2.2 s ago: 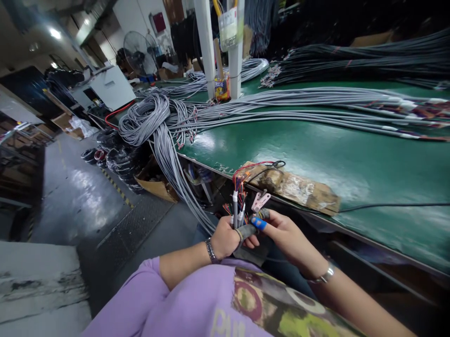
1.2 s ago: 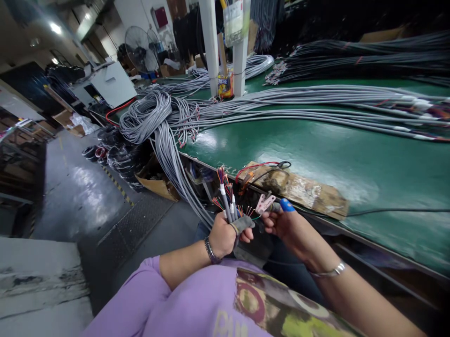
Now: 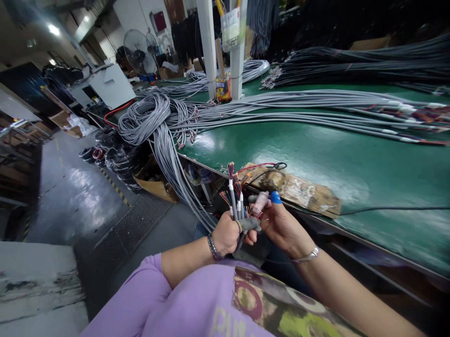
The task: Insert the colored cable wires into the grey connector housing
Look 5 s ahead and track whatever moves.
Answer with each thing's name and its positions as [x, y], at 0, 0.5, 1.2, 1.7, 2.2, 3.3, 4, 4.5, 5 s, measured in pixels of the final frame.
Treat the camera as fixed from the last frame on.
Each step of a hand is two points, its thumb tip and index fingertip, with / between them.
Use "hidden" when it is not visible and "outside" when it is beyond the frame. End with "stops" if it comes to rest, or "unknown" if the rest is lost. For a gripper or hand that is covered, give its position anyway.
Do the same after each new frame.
left hand: [260, 217]/[256, 228] [258, 217]/[255, 228] [260, 216]/[257, 228] [258, 216]/[256, 227] [260, 217]/[257, 227] [254, 213]/[254, 224] [255, 215]/[254, 226] [253, 218]/[253, 228] [248, 217]/[249, 230]
right hand: [273, 191]/[256, 204] [269, 195]/[260, 204] [272, 195]/[257, 205] [273, 195]/[254, 203] [269, 194]/[255, 200] [268, 193]/[252, 200] [267, 190]/[257, 197] [260, 214]/[251, 216] [250, 217]/[255, 225]

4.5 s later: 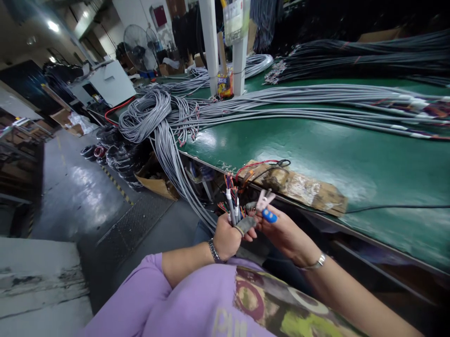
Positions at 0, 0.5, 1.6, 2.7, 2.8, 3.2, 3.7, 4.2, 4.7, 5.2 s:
bunch of grey cables with colored wire ends: [234, 213] [232, 212] [235, 209] [241, 226] [252, 234] [243, 238] [240, 225] [238, 224] [243, 222] [239, 220]
left hand: [255, 216]/[255, 226] [250, 215]/[250, 228] [256, 211]/[254, 223] [261, 236]/[262, 251] [273, 255]/[263, 265] [257, 242]/[265, 253] [263, 241]/[263, 234] [259, 239]/[260, 239] [263, 236]/[253, 242] [261, 231]/[251, 239]
right hand: [262, 212]/[253, 214] [252, 215]/[257, 223] [273, 189]/[258, 196] [266, 235]/[261, 228] [263, 241]/[256, 235] [271, 245]/[260, 244] [254, 256]/[254, 258] [247, 251]/[252, 257] [252, 230]/[255, 232] [253, 228]/[260, 234]

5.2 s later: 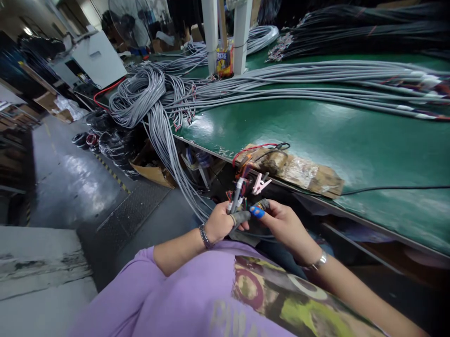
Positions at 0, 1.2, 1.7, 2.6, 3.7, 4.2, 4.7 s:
bunch of grey cables with colored wire ends: [236, 204] [227, 202] [236, 207] [234, 193] stops
left hand: [256, 213]/[247, 221] [246, 205]/[241, 217] [254, 216]/[243, 223] [255, 206]/[247, 210] [256, 202]/[248, 212] stops
right hand: [249, 211]/[255, 216] [254, 205]/[257, 210] [243, 211]/[248, 213] [270, 176]/[257, 190] [272, 173]/[255, 183] [273, 174]/[252, 184] [275, 172]/[256, 180]

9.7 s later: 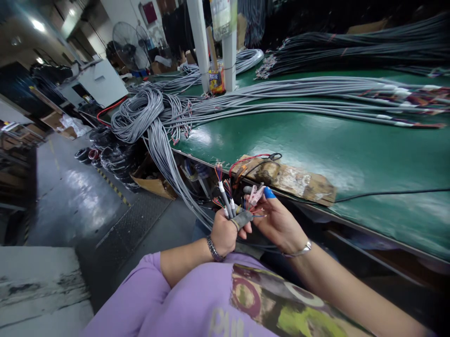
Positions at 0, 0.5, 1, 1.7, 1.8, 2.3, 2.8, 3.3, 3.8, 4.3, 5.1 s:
left hand: [252, 210]/[247, 225] [248, 214]/[244, 228] [248, 207]/[247, 224] [249, 214]/[247, 226] [251, 214]/[247, 226] [253, 209]/[247, 222] [252, 209]/[245, 222] [249, 218]/[244, 232] [252, 220]/[248, 235] [249, 210]/[243, 220] [252, 207]/[244, 220]
right hand: [263, 187]/[254, 193] [261, 190]/[252, 195] [262, 185]/[255, 193] [262, 185]/[254, 192] [265, 183]/[253, 192] [265, 182]/[251, 192] [269, 183]/[253, 193] [250, 213]/[250, 214] [246, 215]/[250, 219] [265, 190]/[254, 200] [264, 184]/[252, 196]

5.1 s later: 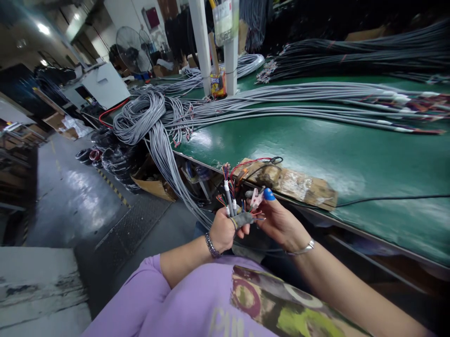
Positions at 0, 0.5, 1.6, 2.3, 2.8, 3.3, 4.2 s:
bunch of grey cables with colored wire ends: [232, 206] [234, 205] [238, 216] [229, 212] [232, 214] [236, 217] [233, 216]
left hand: [253, 210]/[246, 223] [257, 211]/[248, 223] [259, 226]/[250, 237] [250, 219]/[244, 230] [251, 224]/[246, 233] [257, 227]/[249, 239] [254, 223]/[247, 236]
right hand: [265, 188]/[253, 199] [264, 189]/[252, 200] [261, 210]/[259, 218] [252, 219]/[251, 221] [244, 219]/[247, 221] [247, 223]/[252, 228] [259, 211]/[258, 214]

